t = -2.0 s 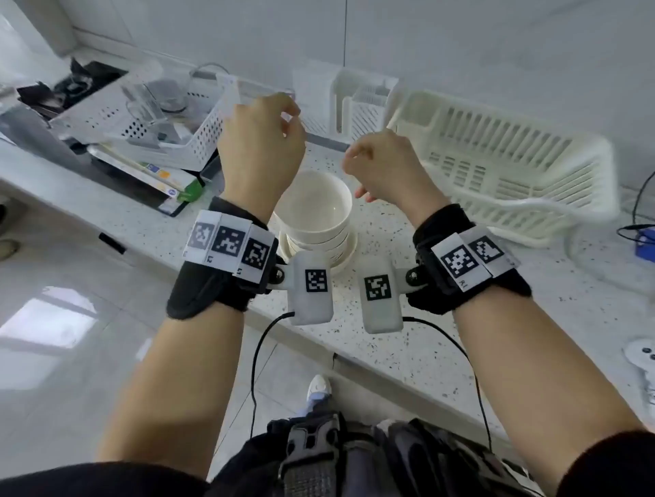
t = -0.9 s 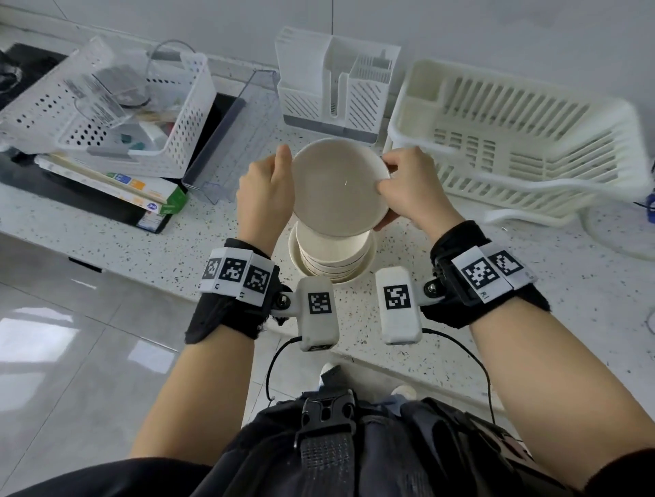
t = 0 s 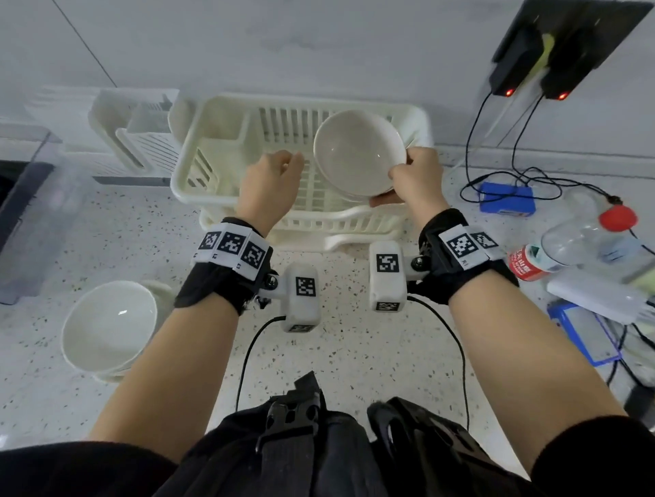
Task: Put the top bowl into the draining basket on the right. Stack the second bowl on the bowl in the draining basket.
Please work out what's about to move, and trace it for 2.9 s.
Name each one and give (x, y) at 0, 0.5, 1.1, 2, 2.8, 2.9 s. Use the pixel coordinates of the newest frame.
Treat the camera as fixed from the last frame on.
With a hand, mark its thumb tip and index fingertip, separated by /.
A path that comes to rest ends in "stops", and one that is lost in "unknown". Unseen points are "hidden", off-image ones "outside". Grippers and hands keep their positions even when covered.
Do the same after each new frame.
small white bowl: (108, 327) (108, 327) (108, 327) (108, 327) (145, 307) (146, 307)
left hand: (299, 149)/(300, 172) (324, 162)/(330, 166) (343, 164)/(339, 163) (240, 222)/(241, 205) (54, 346)/(83, 317) (54, 352)/(81, 317)
right hand: (393, 177)/(383, 168) (375, 167)/(382, 159) (385, 165)/(386, 145) (263, 221)/(251, 215) (156, 320)/(164, 301) (156, 318)/(162, 303)

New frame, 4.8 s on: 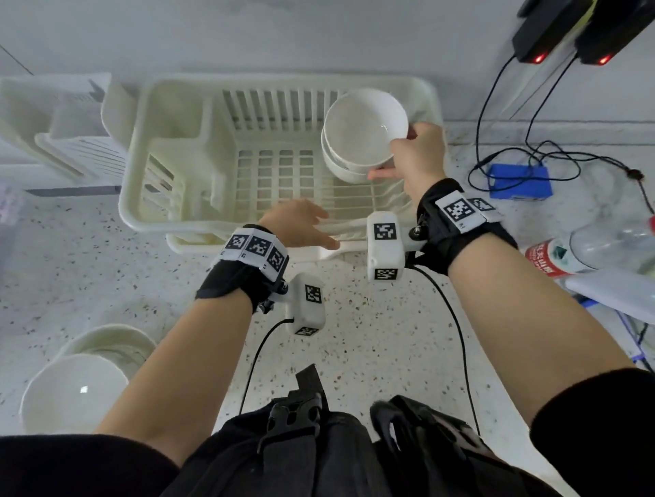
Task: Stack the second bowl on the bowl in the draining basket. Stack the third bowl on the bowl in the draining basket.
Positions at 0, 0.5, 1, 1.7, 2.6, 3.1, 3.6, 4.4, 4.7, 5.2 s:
small white bowl: (365, 129) (358, 134) (358, 137) (358, 139) (350, 162) stops
small white bowl: (74, 396) (74, 396) (74, 396) (74, 396) (74, 396) (89, 391) (90, 388) (275, 249) (378, 172) (369, 115)
left hand: (342, 247)/(331, 218) (333, 246)/(331, 208) (342, 248)/(334, 173) (343, 246)/(334, 170) (138, 361)/(161, 325) outside/(13, 408) outside/(25, 408) (190, 295)/(219, 263) (306, 234)/(314, 204) (347, 243)/(325, 185)
right hand: (399, 152)/(393, 135) (389, 151)/(384, 139) (392, 143)/(399, 126) (383, 154)/(391, 127) (187, 318)/(186, 322) (111, 391)/(116, 364) (119, 382)/(117, 370) (316, 300)/(303, 261) (415, 221)/(423, 183) (403, 142)/(401, 119)

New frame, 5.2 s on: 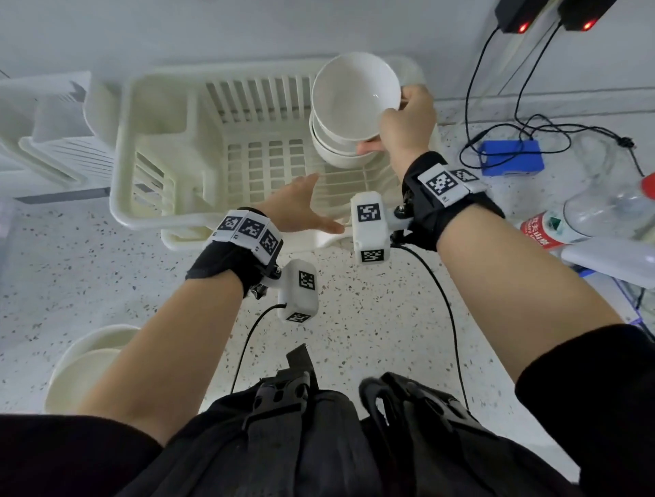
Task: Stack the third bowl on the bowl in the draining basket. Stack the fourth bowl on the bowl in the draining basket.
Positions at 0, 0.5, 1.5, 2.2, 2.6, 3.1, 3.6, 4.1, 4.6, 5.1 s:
small white bowl: (355, 97) (349, 113) (348, 114) (341, 139) stops
cream bowl with blue stripes: (82, 381) (82, 381) (82, 381) (82, 381) (99, 397) (111, 385) (102, 374) (181, 265) (357, 112) (357, 92)
left hand: (343, 228)/(317, 172) (341, 236)/(317, 149) (330, 235)/(307, 154) (72, 395)/(87, 355) (42, 444)/(61, 404) (60, 438)/(64, 398) (68, 440)/(52, 389) (136, 329)/(124, 286) (254, 177)/(258, 155) (335, 182)/(323, 165)
right hand: (391, 122)/(388, 99) (382, 124)/(377, 118) (376, 127)/(386, 104) (124, 377)/(118, 355) (137, 387)/(117, 404) (136, 372)/(136, 344) (138, 379)/(145, 373) (219, 303)/(207, 271) (392, 150)/(393, 124) (397, 112)/(390, 92)

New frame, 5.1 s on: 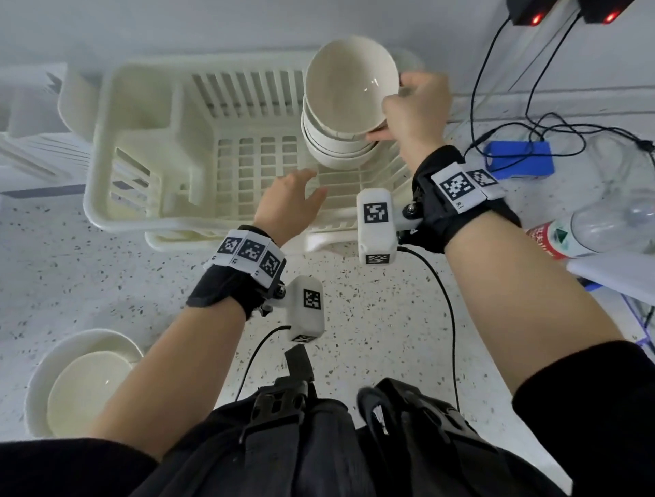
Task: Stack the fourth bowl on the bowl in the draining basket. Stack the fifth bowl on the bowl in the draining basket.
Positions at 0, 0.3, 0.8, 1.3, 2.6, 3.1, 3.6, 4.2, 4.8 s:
cream bowl with blue stripes: (351, 88) (346, 93) (348, 98) (347, 97) (337, 129) stops
cream bowl with dark stripes: (88, 392) (88, 392) (88, 392) (88, 392) (88, 392) (95, 395) (108, 378) (93, 343) (313, 200)
left hand: (325, 185)/(314, 166) (325, 185)/(313, 161) (326, 187)/(305, 124) (327, 189)/(305, 124) (139, 352)/(144, 317) (30, 458)/(35, 419) (54, 441)/(50, 405) outside (263, 262)/(258, 222)
right hand: (393, 111)/(387, 89) (382, 108)/(385, 87) (393, 116)/(381, 111) (391, 113)/(394, 104) (174, 325)/(169, 323) (92, 413)/(87, 412) (121, 377)/(124, 358) (130, 377)/(96, 333) (363, 245)/(344, 197)

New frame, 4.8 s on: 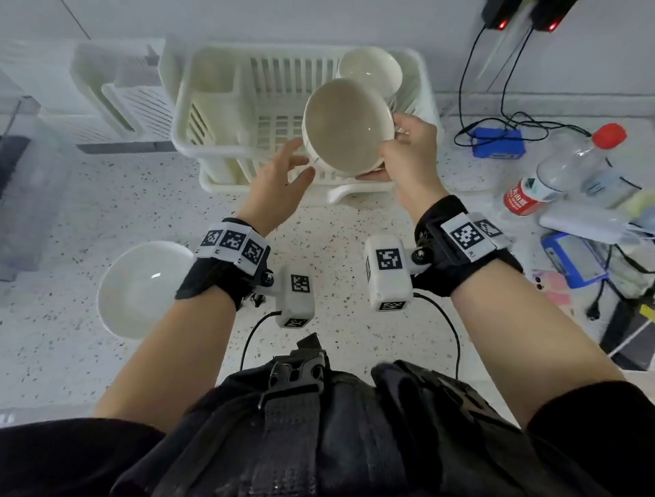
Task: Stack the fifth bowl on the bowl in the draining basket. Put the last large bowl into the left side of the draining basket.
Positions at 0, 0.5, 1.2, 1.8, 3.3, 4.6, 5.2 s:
cream bowl with dark stripes: (348, 127) (379, 54) (370, 64) (369, 68) stops
large white bowl: (145, 289) (145, 289) (145, 289) (145, 289) (145, 289) (173, 276) (263, 133)
left hand: (311, 168)/(307, 142) (354, 144)/(345, 123) (358, 128)/(336, 84) (359, 132)/(334, 85) (330, 163)/(326, 134) (91, 302)/(85, 278) (197, 146)/(211, 132)
right hand: (385, 154)/(373, 118) (413, 75)/(409, 52) (400, 66)/(398, 76) (407, 69)/(395, 77) (366, 125)/(354, 122) (217, 295)/(213, 274) (315, 170)/(304, 150)

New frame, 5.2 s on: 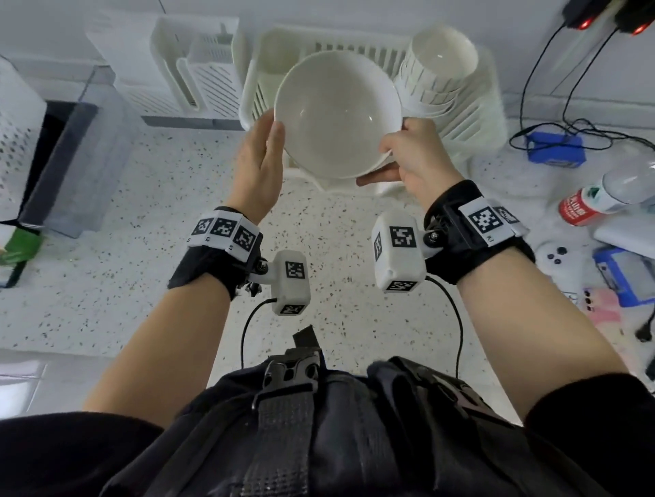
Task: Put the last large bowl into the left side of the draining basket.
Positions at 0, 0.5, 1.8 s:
large white bowl: (338, 115) (354, 87) (347, 95)
left hand: (279, 121)/(289, 109) (301, 107)/(303, 90) (301, 113)/(298, 102)
right hand: (383, 156)/(372, 136) (381, 121)/(381, 107) (365, 120)/(365, 114)

